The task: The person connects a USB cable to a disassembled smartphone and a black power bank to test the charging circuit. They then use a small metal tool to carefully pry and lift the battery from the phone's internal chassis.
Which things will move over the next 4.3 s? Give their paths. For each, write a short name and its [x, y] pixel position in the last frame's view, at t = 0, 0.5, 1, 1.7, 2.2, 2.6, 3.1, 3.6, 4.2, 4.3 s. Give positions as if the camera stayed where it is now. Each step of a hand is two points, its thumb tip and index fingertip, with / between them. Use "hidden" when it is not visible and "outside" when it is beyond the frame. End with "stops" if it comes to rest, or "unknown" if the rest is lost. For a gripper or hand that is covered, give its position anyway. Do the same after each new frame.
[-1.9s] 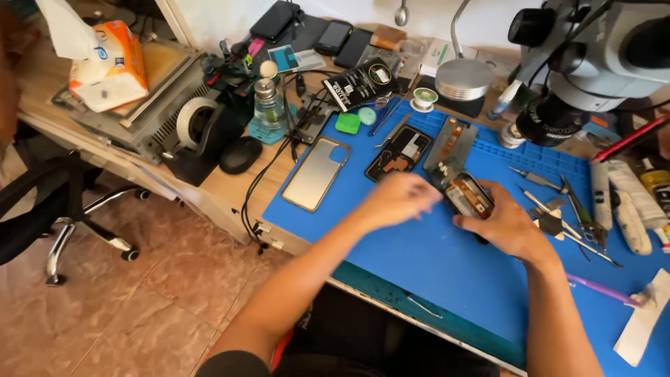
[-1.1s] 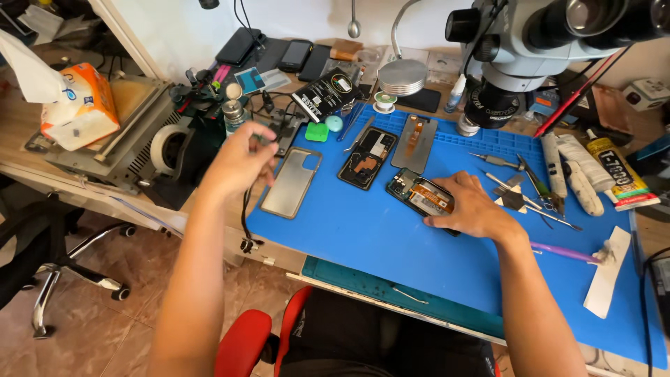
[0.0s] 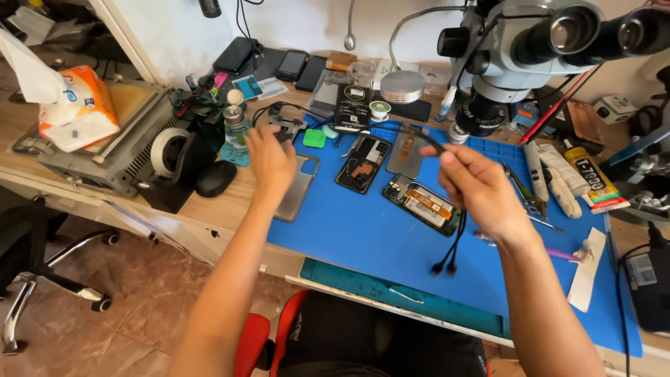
black USB charging cable: [445, 157] [411, 157] [391, 157] [287, 156] [301, 188] [315, 212] [314, 197] [350, 243] [327, 246] [340, 243]
spare black USB cable: [419, 135] [393, 146] [358, 150] [280, 147] [286, 165] [296, 183] [304, 172] [337, 204] [312, 186] [314, 194]
left hand: [288, 144]/[277, 130] [281, 113]/[283, 101] [266, 101]/[267, 88] [270, 123]/[294, 140] [286, 135]/[293, 106] [302, 150]/[283, 103] [304, 114]/[314, 122] [328, 147]/[334, 157] [310, 135]/[314, 155] [323, 130]/[337, 156]
right hand: [448, 156]/[428, 152] [429, 174]/[416, 165] [428, 180]/[418, 169] [355, 134]/[343, 114] [348, 204]/[339, 199] [347, 220]/[347, 215] [336, 226]/[330, 202] [376, 220]/[366, 220] [445, 183]/[456, 170] [413, 186]/[424, 164]

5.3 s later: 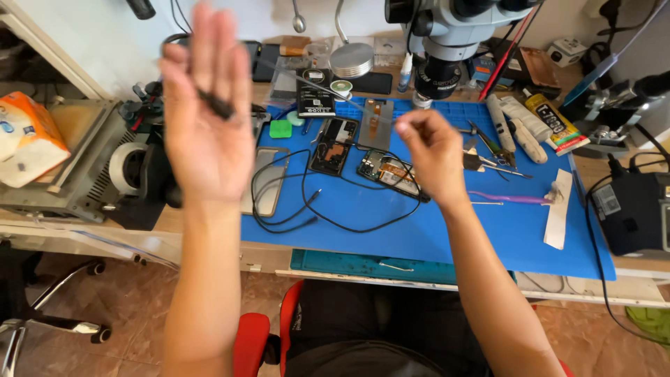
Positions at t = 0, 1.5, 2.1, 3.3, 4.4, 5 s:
spare black USB cable: [314, 86] [387, 156] [336, 145] [345, 158] [368, 188] [367, 178]
left hand: [173, 66]/[183, 51] [355, 169]/[371, 191] [282, 122]/[304, 141] [349, 157]/[356, 173] [396, 195]/[388, 167] [352, 156]/[361, 176]
right hand: [400, 126]/[400, 123] [413, 128]/[409, 154] [375, 166]/[376, 174] [362, 187]/[360, 170] [375, 152]/[359, 178] [379, 162]/[371, 156]

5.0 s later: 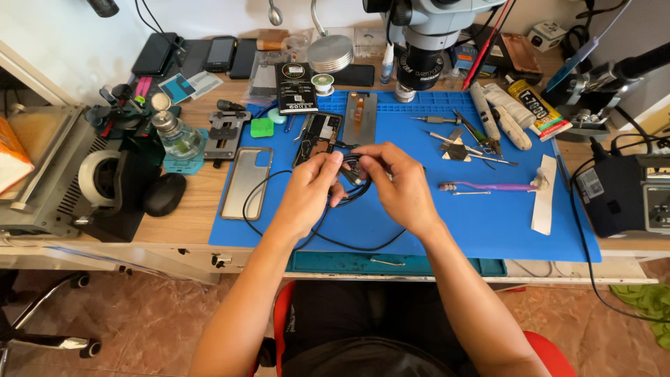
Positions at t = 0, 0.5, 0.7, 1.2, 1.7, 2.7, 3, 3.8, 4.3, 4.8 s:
black USB charging cable: [340, 244] [340, 244] [340, 244] [340, 244] [346, 244] [364, 236] [366, 237] [356, 202] [352, 195] [354, 193]
spare black USB cable: [352, 178] [346, 170] [339, 173] [219, 159] [204, 184] [201, 189] stops
left hand: [337, 154]/[346, 173] [333, 151]/[336, 161] [321, 149]/[338, 161] [207, 152]/[206, 140] [184, 170]/[174, 158] [387, 123]/[390, 107] [398, 69]/[413, 58] outside outside outside
right hand: [365, 157]/[356, 152] [359, 164]/[358, 165] [356, 159]/[359, 137] [344, 172]/[337, 164] [422, 163]/[420, 159] [435, 127]/[428, 131] [438, 103]/[433, 79] outside outside outside

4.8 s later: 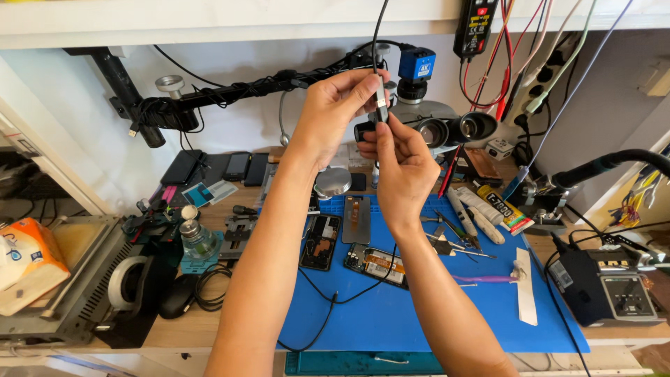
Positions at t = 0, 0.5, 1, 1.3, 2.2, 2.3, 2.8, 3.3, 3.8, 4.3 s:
disassembled smartphone: [377, 266] [377, 266] [377, 266] [377, 266] [380, 262] [379, 260] [376, 264] [378, 261] [427, 247] [435, 247]
black USB charging cable: [359, 294] [354, 295] [334, 282] [302, 268] [405, 368] [407, 368] [410, 370] [412, 368] [424, 358] [424, 371]
left hand: [377, 81]/[389, 76] [356, 92]/[356, 71] [319, 271]/[319, 272] [327, 329]/[320, 324] [358, 278]/[355, 275] [365, 283]/[364, 282] [392, 299]/[390, 288] [390, 299]/[389, 288] [386, 291]/[390, 284] [417, 291]/[403, 272]
right hand: [383, 131]/[386, 116] [372, 179]/[389, 148] [424, 257]/[422, 253] [398, 281]/[395, 278] [395, 269]/[400, 251] [388, 279]/[398, 251] [387, 257]/[400, 251] [381, 256]/[395, 254] [440, 248]/[450, 246] [451, 253]/[458, 249]

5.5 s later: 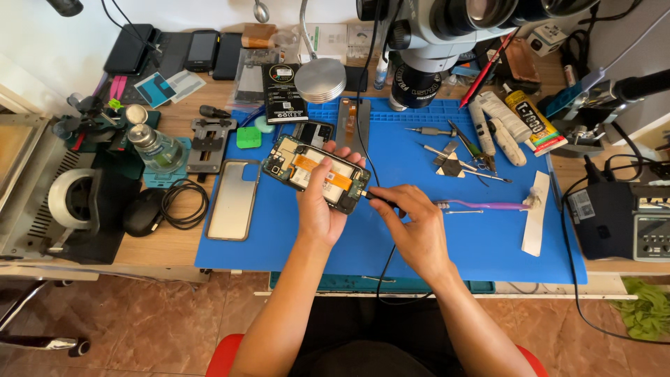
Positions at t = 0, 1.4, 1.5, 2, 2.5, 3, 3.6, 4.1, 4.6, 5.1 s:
disassembled smartphone: [316, 174] [340, 174] [342, 170] [347, 165] [351, 165] [351, 165] [348, 173] [358, 173] [364, 164] [354, 164]
black USB charging cable: [385, 283] [380, 285] [380, 285] [376, 283] [376, 282] [376, 285] [373, 286] stops
left hand: [330, 160]/[333, 145] [363, 170]/[354, 144] [371, 171]/[358, 145] [367, 166]/[356, 150] [363, 169]/[355, 165] [382, 168]/[378, 176] [375, 160]/[382, 170] [316, 155]/[340, 141] [331, 157]/[338, 138] [348, 170]/[331, 147]
right hand: [371, 200]/[370, 190] [395, 188]/[391, 182] [375, 190]/[369, 183] [361, 183]/[353, 168] [364, 182]/[356, 168] [362, 183]/[353, 169] [374, 182]/[366, 164] [379, 191]/[377, 177] [389, 179]/[384, 169] [387, 177]/[384, 164]

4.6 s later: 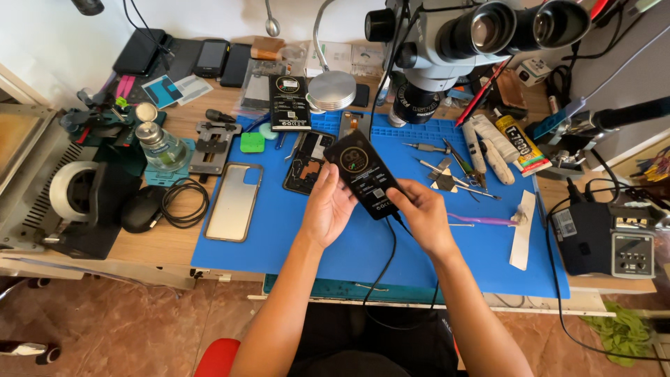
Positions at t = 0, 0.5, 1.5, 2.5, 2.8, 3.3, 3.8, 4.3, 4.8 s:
disassembled smartphone: [365, 175] [357, 174] [345, 178] stops
left hand: [335, 166]/[342, 149] [351, 179]/[335, 157] [337, 176]/[318, 159] [337, 180]/[319, 163] [337, 180]/[320, 162] [337, 180]/[319, 163] [337, 178]/[321, 165] [336, 180]/[317, 166] [326, 185]/[316, 172]
right hand: [389, 191]/[385, 180] [388, 188]/[384, 176] [435, 215]/[430, 233] [435, 214]/[430, 233] [435, 216]/[431, 234] [405, 224]/[409, 221] [385, 217]/[386, 216] [413, 207]/[404, 207] [407, 214]/[400, 206]

